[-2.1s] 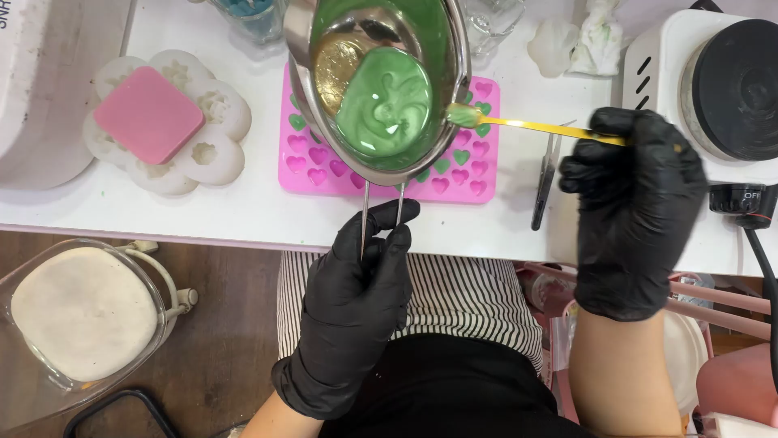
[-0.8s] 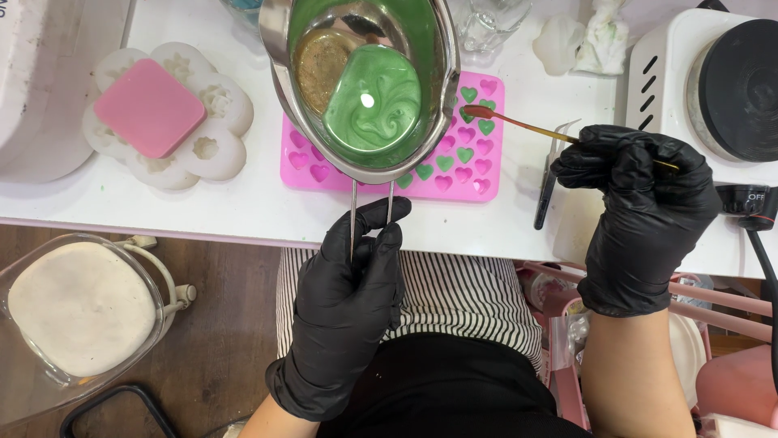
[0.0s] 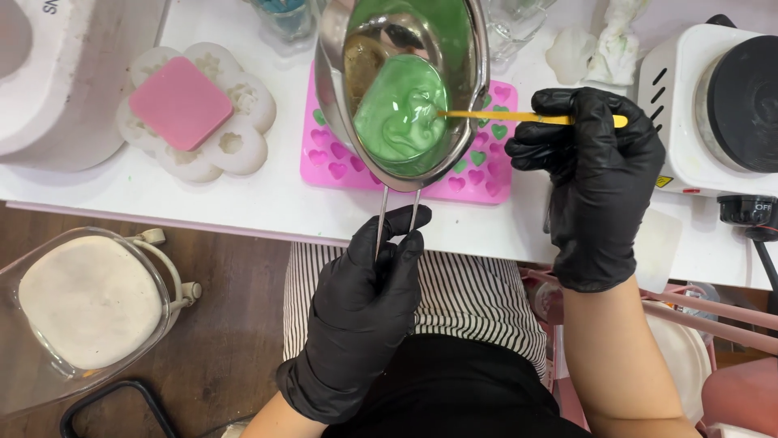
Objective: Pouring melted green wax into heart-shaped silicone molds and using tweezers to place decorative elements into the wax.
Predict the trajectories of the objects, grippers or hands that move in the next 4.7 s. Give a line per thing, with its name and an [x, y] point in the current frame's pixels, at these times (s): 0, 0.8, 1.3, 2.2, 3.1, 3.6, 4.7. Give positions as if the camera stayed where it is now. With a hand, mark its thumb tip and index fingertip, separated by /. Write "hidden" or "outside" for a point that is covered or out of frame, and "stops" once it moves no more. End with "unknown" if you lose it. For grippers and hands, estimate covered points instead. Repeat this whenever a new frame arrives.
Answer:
stainless steel melting pot: [401, 88] [337, 89] [328, 90] [365, 92] [316, 80] [330, 83] [378, 89]
long gold spoon: [520, 117] [548, 130] [544, 134] [505, 111] [538, 123] [540, 132] [487, 120]
left hand: [419, 254]/[420, 213] [378, 241]/[380, 209] [372, 241]/[377, 211] [395, 250]/[392, 214] [363, 231]/[366, 201] [370, 234]/[372, 204] [400, 249]/[400, 211]
right hand: [595, 105]/[571, 108] [630, 122]/[596, 123] [618, 129]/[593, 133] [584, 105]/[561, 98] [617, 116]/[580, 119] [609, 132]/[592, 132] [563, 111]/[528, 107]

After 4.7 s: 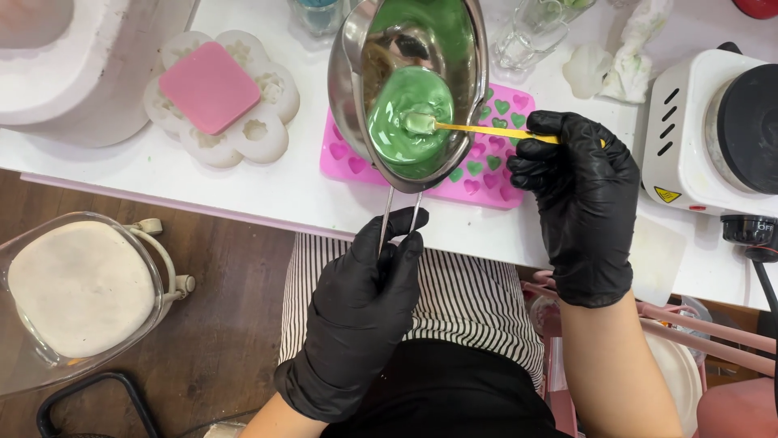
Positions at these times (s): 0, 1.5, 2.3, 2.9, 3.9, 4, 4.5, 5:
stainless steel melting pot: [408, 92] [363, 80] [377, 85] [345, 79] [386, 84] [389, 83] [381, 83] [390, 85]
long gold spoon: [506, 131] [559, 129] [542, 135] [555, 145] [487, 113] [486, 113] [523, 114] [538, 127]
left hand: [418, 250]/[420, 213] [387, 241]/[389, 206] [396, 248]/[398, 210] [376, 241]/[382, 208] [400, 248]/[400, 208] [403, 247]/[404, 210] [400, 249]/[403, 214] [407, 248]/[410, 215]
right hand: [581, 127]/[546, 121] [642, 138]/[604, 132] [625, 133]/[586, 131] [629, 149]/[601, 148] [557, 100]/[523, 97] [561, 101]/[525, 98] [605, 105]/[568, 103] [621, 123]/[582, 118]

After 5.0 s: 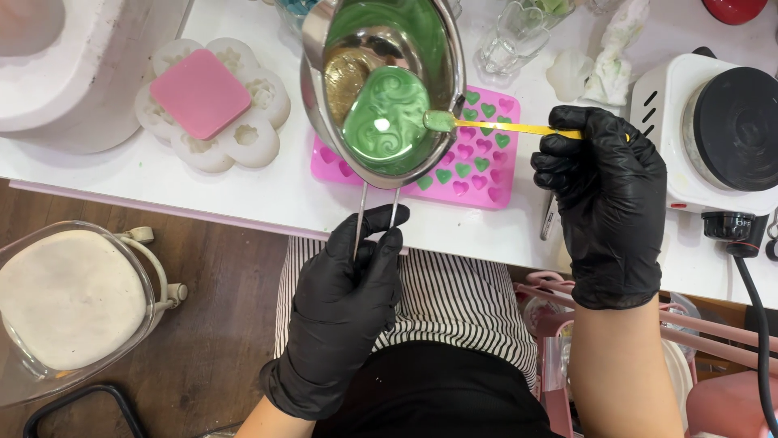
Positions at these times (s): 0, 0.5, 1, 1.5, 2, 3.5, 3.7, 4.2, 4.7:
stainless steel melting pot: [383, 88] [343, 81] [348, 81] [362, 81] [417, 93] [374, 88] [383, 92] [422, 100] [362, 89]
long gold spoon: [526, 128] [550, 152] [549, 158] [554, 164] [530, 131] [557, 171] [556, 150] [509, 147] [551, 157]
left hand: [401, 246]/[404, 214] [372, 238]/[378, 207] [375, 240]/[381, 209] [386, 245]/[392, 214] [415, 256]/[416, 220] [392, 256]/[396, 218] [400, 257]/[400, 218] [421, 260]/[420, 223] [384, 247]/[387, 212]
right hand: [604, 122]/[568, 119] [620, 152]/[587, 150] [618, 160]/[588, 153] [620, 167]/[591, 159] [598, 131]/[577, 121] [630, 176]/[600, 168] [635, 157]/[596, 152] [581, 144]/[549, 138] [623, 159]/[587, 157]

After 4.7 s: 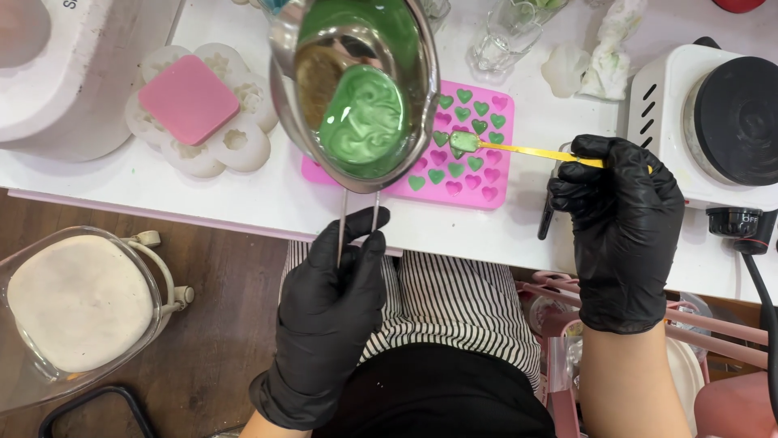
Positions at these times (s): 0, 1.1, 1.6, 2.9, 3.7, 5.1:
stainless steel melting pot: [355, 91] [367, 90] [402, 100] [354, 86] [321, 84] [303, 88]
long gold spoon: [551, 155] [558, 138] [508, 132] [543, 132] [475, 108] [511, 122]
left hand: [380, 250]/[383, 215] [389, 249]/[391, 215] [410, 261]/[410, 221] [378, 244]/[378, 210] [359, 246]/[362, 210] [345, 246]/[348, 212]
right hand: [625, 155]/[588, 154] [639, 145]/[603, 145] [587, 123]/[554, 120] [623, 133]/[586, 132] [549, 94]/[515, 90] [584, 116]/[556, 112]

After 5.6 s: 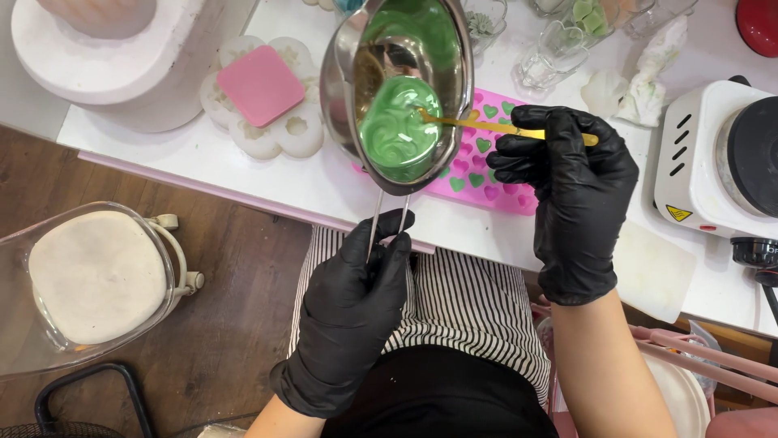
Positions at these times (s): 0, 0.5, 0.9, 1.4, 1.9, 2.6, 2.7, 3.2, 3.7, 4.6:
stainless steel melting pot: [397, 94] [388, 92] [345, 83] [347, 85] [357, 87] [383, 92] [373, 90] [343, 86] [343, 84] [397, 86]
long gold spoon: [498, 128] [516, 132] [537, 138] [538, 143] [533, 119] [505, 127] [516, 129] [538, 145] [546, 149] [501, 114]
left hand: [404, 252]/[403, 215] [398, 246]/[397, 209] [371, 235]/[374, 205] [374, 236]/[376, 203] [379, 236]/[382, 206] [395, 243]/[395, 209] [388, 240]/[390, 207] [372, 230]/[374, 202] [373, 230]/[373, 201] [403, 237]/[404, 206]
right hand: [565, 122]/[542, 118] [590, 126]/[559, 122] [609, 136]/[580, 129] [603, 146]/[587, 136] [610, 122]/[575, 120] [576, 121]/[544, 116] [590, 124]/[557, 119] [602, 144]/[576, 138] [605, 155]/[589, 146] [569, 102]/[545, 101]

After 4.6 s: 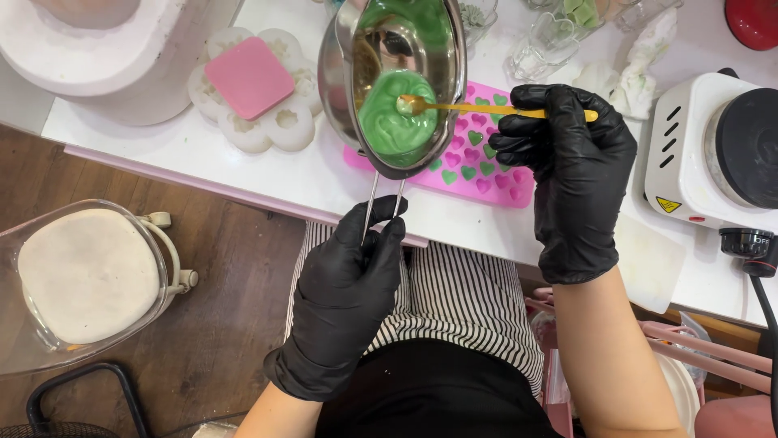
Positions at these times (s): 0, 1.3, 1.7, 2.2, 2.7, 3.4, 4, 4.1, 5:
stainless steel melting pot: [393, 80] [299, 72] [290, 74] [300, 72] [327, 73] [355, 78] [283, 71] [280, 71] [293, 69]
long gold spoon: [497, 109] [501, 108] [502, 118] [507, 119] [522, 105] [468, 108] [501, 108] [502, 110] [508, 113]
left hand: [399, 233]/[400, 202] [347, 225]/[343, 194] [341, 224]/[337, 192] [345, 220]/[342, 191] [366, 223]/[361, 193] [375, 238]/[372, 204] [336, 220]/[332, 188] [334, 219]/[329, 189] [340, 218]/[337, 188]
right hand: [565, 97]/[541, 96] [572, 99]/[539, 95] [569, 109]/[537, 108] [572, 114]/[554, 108] [594, 100]/[562, 101] [540, 95]/[507, 94] [569, 96]/[537, 93] [569, 99]/[537, 96] [564, 111]/[546, 109]

